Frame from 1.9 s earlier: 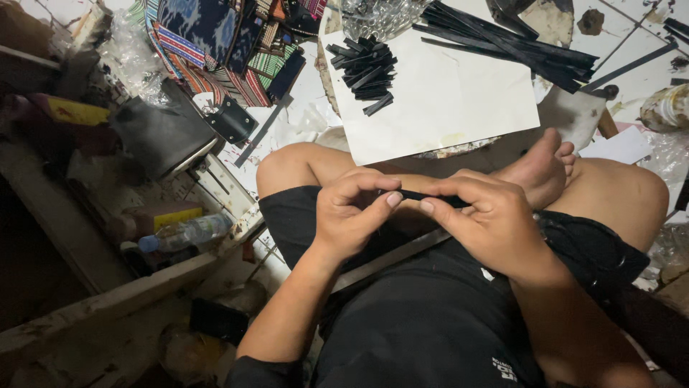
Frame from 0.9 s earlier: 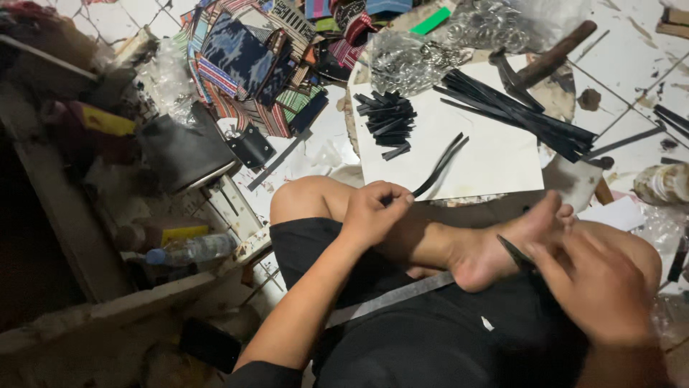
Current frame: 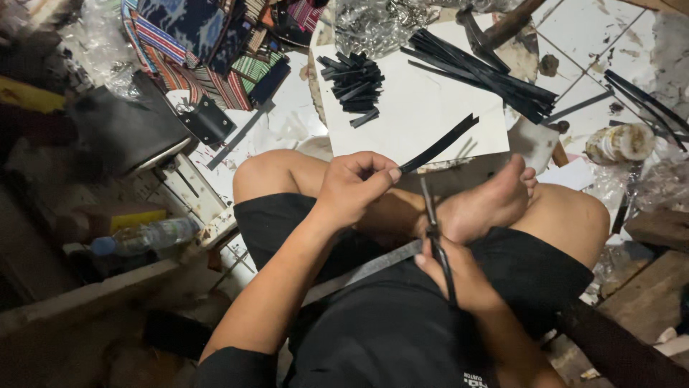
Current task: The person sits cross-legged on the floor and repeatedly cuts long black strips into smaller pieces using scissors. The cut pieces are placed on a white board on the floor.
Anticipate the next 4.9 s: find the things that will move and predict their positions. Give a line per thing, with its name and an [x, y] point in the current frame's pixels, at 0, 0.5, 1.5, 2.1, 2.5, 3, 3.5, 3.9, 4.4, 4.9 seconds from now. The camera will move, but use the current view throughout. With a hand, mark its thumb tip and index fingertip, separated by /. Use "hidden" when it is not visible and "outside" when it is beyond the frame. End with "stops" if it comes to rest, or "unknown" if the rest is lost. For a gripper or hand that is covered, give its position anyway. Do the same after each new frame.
black scissors: [434, 235] [423, 212] [514, 215] [559, 229] stops
pair of black strips: [436, 148] [437, 151] [421, 106] [421, 106] [403, 134] [417, 133] [408, 169] [401, 168] [408, 203] [407, 202]
short black strip piece: [388, 174] [395, 171] [357, 117] [343, 115] [339, 150] [366, 150] [397, 177] [392, 164] [398, 194] [395, 198]
left hand: [393, 172]/[394, 170] [398, 171]/[401, 170] [360, 121]/[355, 118] [341, 123]/[340, 118] [336, 159]/[336, 152] [369, 160]/[363, 147] [399, 184]/[391, 176] [402, 178]/[394, 170] [398, 205]/[400, 178] [394, 209]/[394, 181]
right hand: [415, 257]/[424, 259] [404, 232]/[416, 236] [492, 242]/[515, 222] [461, 182]/[464, 169] [417, 134]/[406, 127] [423, 152]/[420, 136] [417, 180]/[415, 166] [407, 189]/[414, 163] [417, 212]/[420, 195] [411, 212]/[413, 195]

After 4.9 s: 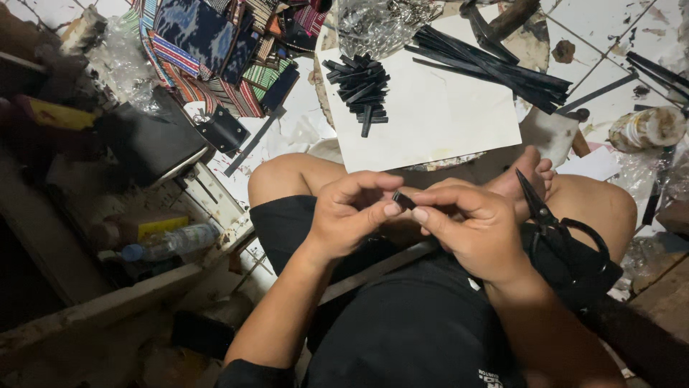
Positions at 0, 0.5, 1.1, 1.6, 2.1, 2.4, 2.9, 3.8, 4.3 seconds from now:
black scissors: [549, 224] [549, 224] [549, 224] [549, 224] [549, 224] [541, 220] [459, 235] [433, 203] [442, 198]
pair of black strips: [409, 203] [429, 201] [425, 200] [436, 219] [416, 151] [412, 131] [433, 138] [443, 143] [423, 98]
short black strip piece: [397, 198] [392, 189] [397, 192] [409, 216] [377, 176] [374, 160] [388, 166] [398, 162] [386, 132]
left hand: [397, 209]/[396, 182] [390, 192]/[385, 177] [396, 196]/[393, 181] [427, 220]/[433, 208] [381, 174]/[383, 177] [379, 159]/[380, 164] [392, 163]/[392, 163] [404, 161]/[404, 162] [390, 134]/[390, 129]
right hand: [413, 212]/[415, 195] [424, 214]/[427, 188] [431, 204]/[428, 193] [428, 214]/[427, 217] [557, 208]/[581, 218] [546, 263]/[571, 262] [440, 251]/[457, 261] [413, 223]/[430, 230] [421, 210]/[433, 219]

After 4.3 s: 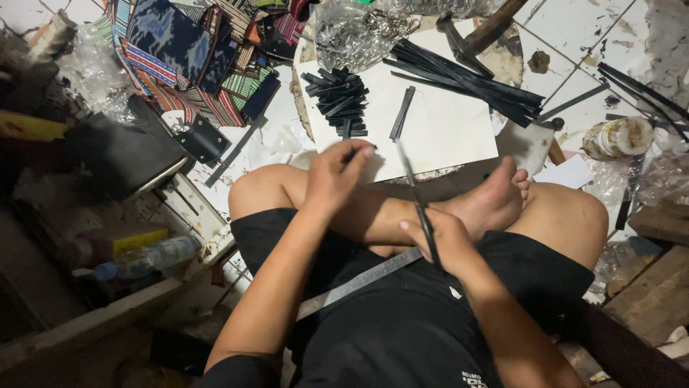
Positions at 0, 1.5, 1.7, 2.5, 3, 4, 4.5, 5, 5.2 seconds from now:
black scissors: [423, 213] [537, 215] stops
pair of black strips: [403, 113] [399, 136] [407, 134] [422, 121] [417, 133] [414, 154] [417, 155] [427, 141] [428, 149]
short black strip piece: [367, 147] [324, 171] [328, 168] [411, 121] [394, 131] [396, 154] [395, 157] [401, 162] [403, 162]
left hand: [371, 149]/[371, 144] [322, 179]/[317, 172] [326, 180]/[333, 174] [415, 130]/[413, 110] [418, 142]/[413, 119] [418, 170]/[419, 143] [416, 174]/[417, 150] stops
right hand: [403, 224]/[415, 233] [410, 135]/[411, 137] [419, 134]/[419, 135] [431, 137]/[425, 125] [423, 154]/[424, 142] [419, 174]/[423, 159] [429, 167]/[429, 143] [449, 138]/[442, 129] [447, 162]/[446, 152]

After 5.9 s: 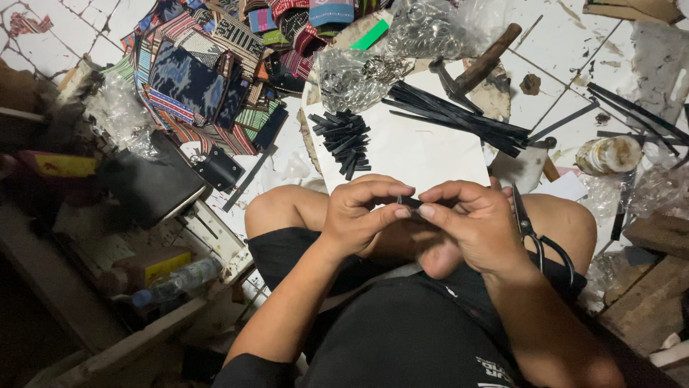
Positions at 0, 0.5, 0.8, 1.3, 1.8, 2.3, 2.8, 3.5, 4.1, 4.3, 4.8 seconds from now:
black scissors: [527, 231] [527, 231] [527, 231] [527, 231] [527, 231] [527, 231] [524, 235] [429, 245] [417, 231] [419, 228] [469, 227]
pair of black strips: [412, 203] [414, 210] [403, 206] [405, 209] [413, 210] [429, 208] [406, 168] [420, 184] [421, 187] [417, 183] [428, 138]
short black strip piece: [391, 199] [396, 201] [389, 200] [391, 207] [395, 208] [394, 209] [380, 182] [391, 194] [393, 195] [394, 193] [344, 168]
left hand: [409, 212]/[406, 192] [404, 212]/[405, 195] [399, 212]/[399, 196] [383, 202]/[395, 196] [402, 230]/[399, 198] [410, 210]/[410, 203] [387, 179]/[388, 187] [397, 193]/[398, 189] [397, 195]/[399, 190] [396, 193]/[398, 189] [357, 161]/[353, 159]
right hand: [414, 214]/[418, 200] [416, 220]/[413, 187] [420, 216]/[416, 204] [418, 216]/[418, 200] [421, 214]/[418, 206] [427, 216]/[432, 191] [519, 273]/[543, 266] [415, 260]/[426, 253] [411, 248]/[420, 254] [413, 245]/[425, 256] [453, 248]/[466, 238]

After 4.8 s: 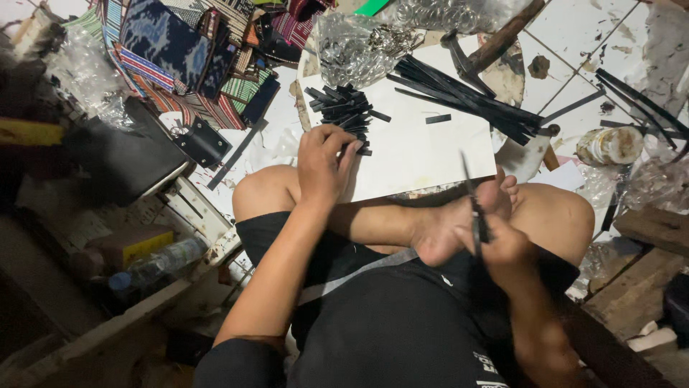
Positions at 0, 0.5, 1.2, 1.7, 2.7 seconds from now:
black scissors: [477, 218] [509, 242] [538, 251] stops
pair of black strips: [438, 119] [438, 119] [423, 126] hidden hidden
short black strip piece: [344, 149] [327, 139] [265, 164] [264, 155] [273, 156]
left hand: [359, 142]/[354, 139] [320, 144]/[318, 143] [261, 171]/[257, 162] [261, 164]/[257, 153] [271, 164]/[269, 158]
right hand: [453, 236]/[466, 226] [531, 261]/[534, 248] [432, 137]/[426, 124] [395, 120]/[388, 106] [505, 78]/[503, 71]

